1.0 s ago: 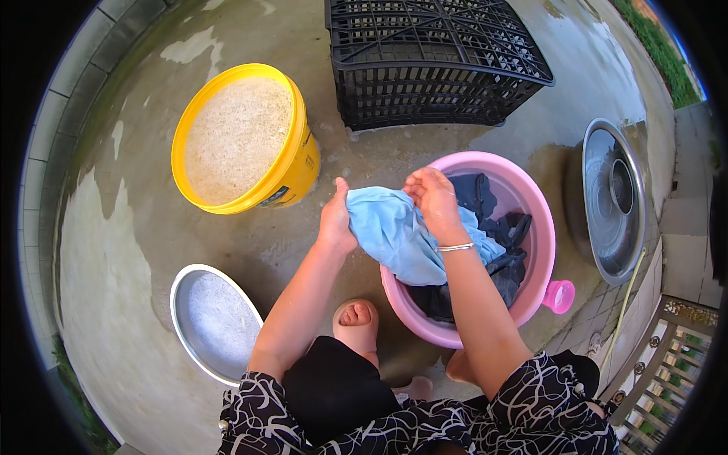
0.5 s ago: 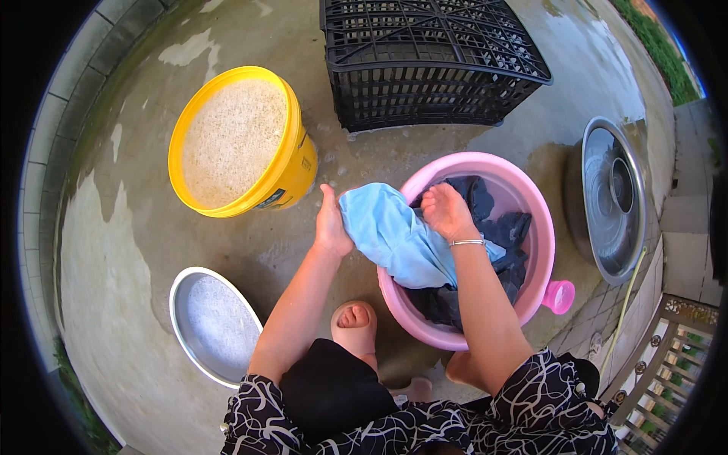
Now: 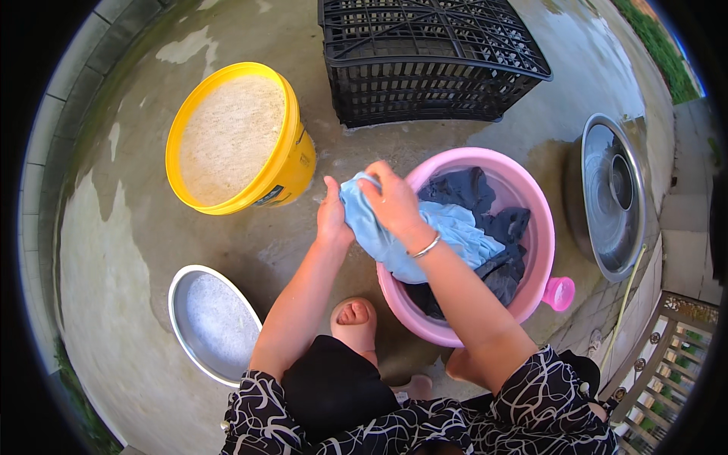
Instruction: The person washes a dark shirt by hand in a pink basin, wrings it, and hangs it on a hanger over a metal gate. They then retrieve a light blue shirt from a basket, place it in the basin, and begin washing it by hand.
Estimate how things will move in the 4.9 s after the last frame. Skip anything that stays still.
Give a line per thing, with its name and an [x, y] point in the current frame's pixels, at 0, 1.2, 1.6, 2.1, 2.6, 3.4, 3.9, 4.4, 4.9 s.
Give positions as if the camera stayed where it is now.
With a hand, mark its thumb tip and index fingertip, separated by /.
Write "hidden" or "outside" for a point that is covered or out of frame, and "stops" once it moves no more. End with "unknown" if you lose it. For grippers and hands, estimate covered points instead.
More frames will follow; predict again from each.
light blue shirt: [407, 241] [431, 236] [404, 238] [398, 234] [416, 247] [434, 256] [434, 259] [436, 251] [427, 244]
left hand: [328, 178]/[355, 181] [335, 198]/[357, 193] [325, 189]/[364, 193] [314, 190]/[360, 181] [374, 212]/[386, 222] [433, 234]/[431, 226] [429, 241]/[425, 235] [413, 211]/[415, 215] [385, 194]/[389, 200]
right hand: [357, 184]/[367, 188] [369, 167]/[361, 183] [414, 167]/[409, 176] [420, 189]/[411, 193] [435, 221]/[433, 219] [460, 231]/[462, 231] [460, 247]/[461, 248] [492, 203]/[486, 204] [473, 190]/[469, 192]

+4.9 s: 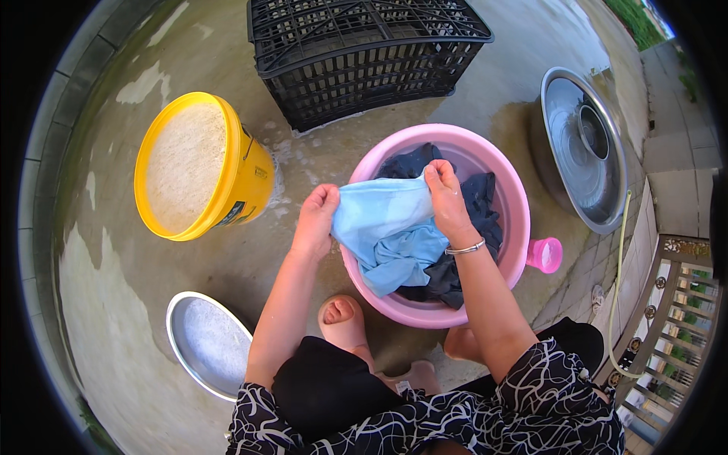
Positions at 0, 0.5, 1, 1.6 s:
light blue shirt: [389, 231] [378, 232] [377, 223] [387, 222]
left hand: [338, 189]/[344, 194] [331, 192]/[339, 198] [301, 187]/[308, 189] [317, 198]/[320, 189]
right hand: [426, 167]/[423, 170] [368, 171]/[368, 171] [554, 222]/[556, 225] [544, 254]/[546, 253]

